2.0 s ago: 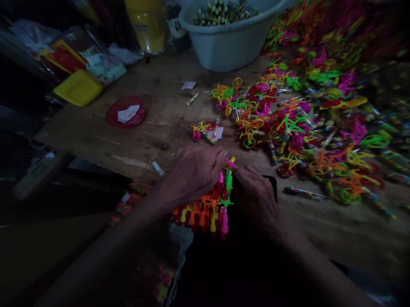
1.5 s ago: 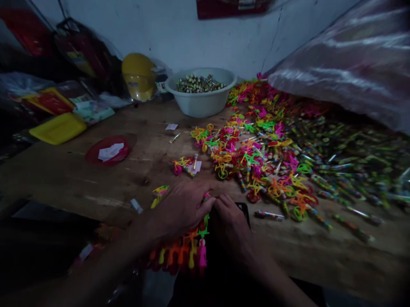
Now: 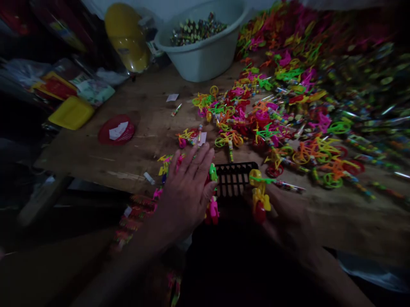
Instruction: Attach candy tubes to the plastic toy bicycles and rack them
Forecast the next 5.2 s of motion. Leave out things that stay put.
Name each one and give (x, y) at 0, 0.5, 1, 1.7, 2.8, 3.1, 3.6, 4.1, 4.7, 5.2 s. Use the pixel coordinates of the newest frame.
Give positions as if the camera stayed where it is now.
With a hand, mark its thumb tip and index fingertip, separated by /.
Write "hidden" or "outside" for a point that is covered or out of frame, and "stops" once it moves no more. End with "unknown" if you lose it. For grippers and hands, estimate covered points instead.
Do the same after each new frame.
yellow toy bicycle with green handlebar: (259, 196) (222, 200) (221, 197) hidden (221, 206) stops
lime toy bicycle with orange handlebar: (229, 141) (229, 141) (229, 141) (230, 138) (221, 166) (223, 170) (221, 183) (220, 176) stops
yellow toy bicycle with orange handlebar: hidden hidden hidden hidden (277, 160) (277, 160) (277, 160) (277, 160) (293, 169) (258, 168)
left hand: (217, 182)/(218, 152) (212, 182)/(215, 151) (232, 198)/(226, 184) (225, 187)/(231, 152) (216, 158)/(228, 141) (226, 159)/(232, 148) (225, 163)/(232, 153) (229, 160)/(235, 144) (226, 160)/(233, 149) (222, 158)/(230, 145)
right hand: (258, 206)/(250, 190) (231, 203)/(223, 207) (226, 204)/(219, 205) (231, 150)/(236, 154) (226, 174)/(218, 170) (228, 176)/(221, 171) (223, 173)/(219, 174) (304, 196)/(300, 183) (308, 175)/(308, 172) (263, 184)/(263, 178)

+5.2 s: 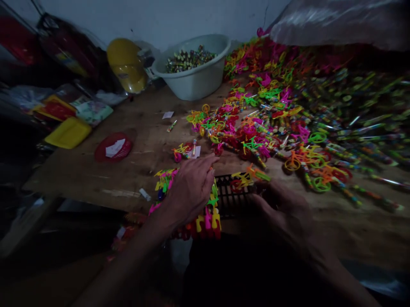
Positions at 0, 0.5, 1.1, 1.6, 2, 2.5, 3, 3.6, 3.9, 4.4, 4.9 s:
yellow toy bicycle with orange handlebar: (249, 179) (253, 194) (254, 206) (232, 208) (232, 216) (233, 218) (230, 220) (225, 223) stops
pink toy bicycle with red wheels: hidden hidden hidden hidden hidden hidden hidden hidden hidden (231, 145) (242, 190)
left hand: (214, 171)/(221, 159) (216, 172)/(224, 163) (216, 172)/(223, 164) (216, 172)/(224, 160) (228, 199)/(244, 185) (229, 207)/(237, 193) (244, 219)/(239, 210) (242, 221)/(249, 194) (206, 173)/(211, 151) (214, 173)/(216, 165) (218, 176)/(220, 160)
right hand: (255, 194)/(254, 188) (262, 200)/(263, 197) (260, 210)/(259, 205) (234, 214)/(228, 215) (234, 219)/(225, 212) (235, 219)/(227, 220) (230, 220)/(221, 214) (250, 211)/(236, 197) (228, 148)/(229, 148) (241, 147)/(243, 150) (257, 197)/(252, 196)

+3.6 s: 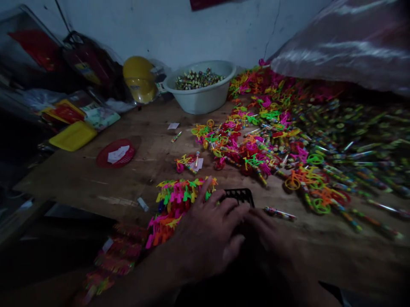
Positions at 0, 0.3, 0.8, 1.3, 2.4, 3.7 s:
pink toy bicycle with red wheels: hidden hidden (233, 161) (244, 207) (228, 197) (230, 196)
left hand: (243, 241)/(250, 212) (211, 189)/(217, 167) (217, 188)/(219, 180) (221, 191)/(223, 175) (219, 181)/(223, 173) (224, 180)/(223, 178)
right hand: (251, 230)/(238, 215) (230, 164)/(230, 164) (243, 164)/(245, 166) (257, 216)/(252, 213) (231, 203)/(224, 203) (233, 203)/(227, 199)

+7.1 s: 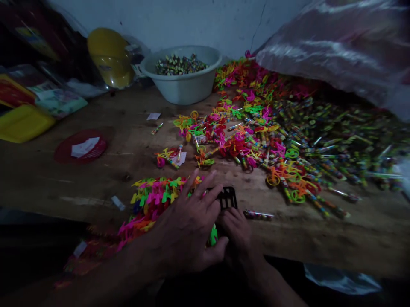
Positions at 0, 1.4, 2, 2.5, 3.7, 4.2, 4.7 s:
orange toy bicycle with yellow handlebar: hidden hidden hidden hidden (240, 184) (244, 186) (215, 187)
left hand: (226, 240)/(221, 216) (202, 203)/(215, 186) (203, 202)/(215, 186) (190, 202)/(208, 189) (220, 224)/(219, 207) (208, 186)/(208, 182) (208, 185)/(208, 184)
right hand: (219, 238)/(212, 233) (215, 208)/(207, 209) (215, 208)/(208, 210) (215, 209)/(204, 212) (255, 196)/(252, 189) (252, 195)/(251, 194) (217, 196)/(209, 195)

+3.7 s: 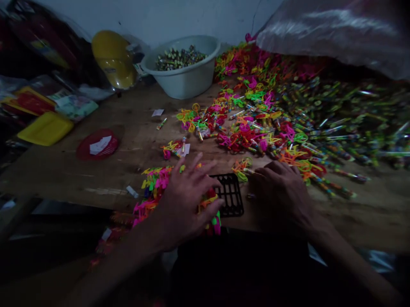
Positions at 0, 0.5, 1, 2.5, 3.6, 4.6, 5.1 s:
orange toy bicycle with yellow handlebar: (242, 169) (245, 170) (216, 172) hidden hidden hidden hidden
orange toy bicycle with lime wheel: hidden hidden hidden hidden (295, 163) (292, 158) (257, 148)
small bunch of candy tubes: hidden hidden hidden (221, 133) (257, 201) (299, 173) (280, 176)
left hand: (220, 201)/(221, 188) (210, 170)/(211, 168) (210, 170)/(211, 170) (217, 175)/(216, 173) (219, 167)/(217, 165) (224, 167)/(219, 158) (254, 149)/(250, 149)
right hand: (256, 179)/(254, 174) (253, 178)/(253, 178) (219, 180)/(212, 180) (220, 141)/(218, 142) (270, 210)/(262, 205) (294, 170)/(293, 170) (264, 171)/(262, 167)

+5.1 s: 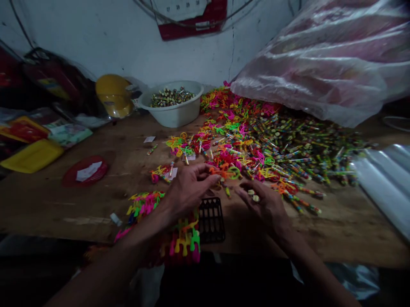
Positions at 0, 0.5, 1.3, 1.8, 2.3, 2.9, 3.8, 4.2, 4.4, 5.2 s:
orange toy bicycle with lime wheel: (224, 174) (217, 178) (238, 202) (217, 233) (204, 238) (205, 238) (202, 240) stops
small bunch of candy tubes: (253, 195) (245, 180) (245, 184) (245, 184) (245, 184) (245, 184) hidden hidden hidden hidden
tangle of red and pink toy bicycles: hidden hidden (221, 162) (221, 162) (221, 162) (221, 162) (220, 162) (227, 165) (231, 183) (242, 174)
left hand: (222, 175)/(223, 174) (215, 181)/(215, 178) (229, 199)/(239, 191) (186, 213)/(194, 188) (182, 215)/(191, 189) (205, 237)/(208, 222) (203, 234)/(217, 204) (204, 235)/(217, 205) (210, 236)/(216, 203) (208, 234)/(216, 205)
right hand: (238, 191)/(238, 188) (243, 181)/(242, 172) (232, 217)/(231, 223) (219, 242)/(211, 231) (210, 243)/(200, 231) (209, 240)/(201, 230) (239, 173)/(242, 176) (247, 169)/(245, 166) (256, 192)/(253, 188) (265, 166)/(263, 163)

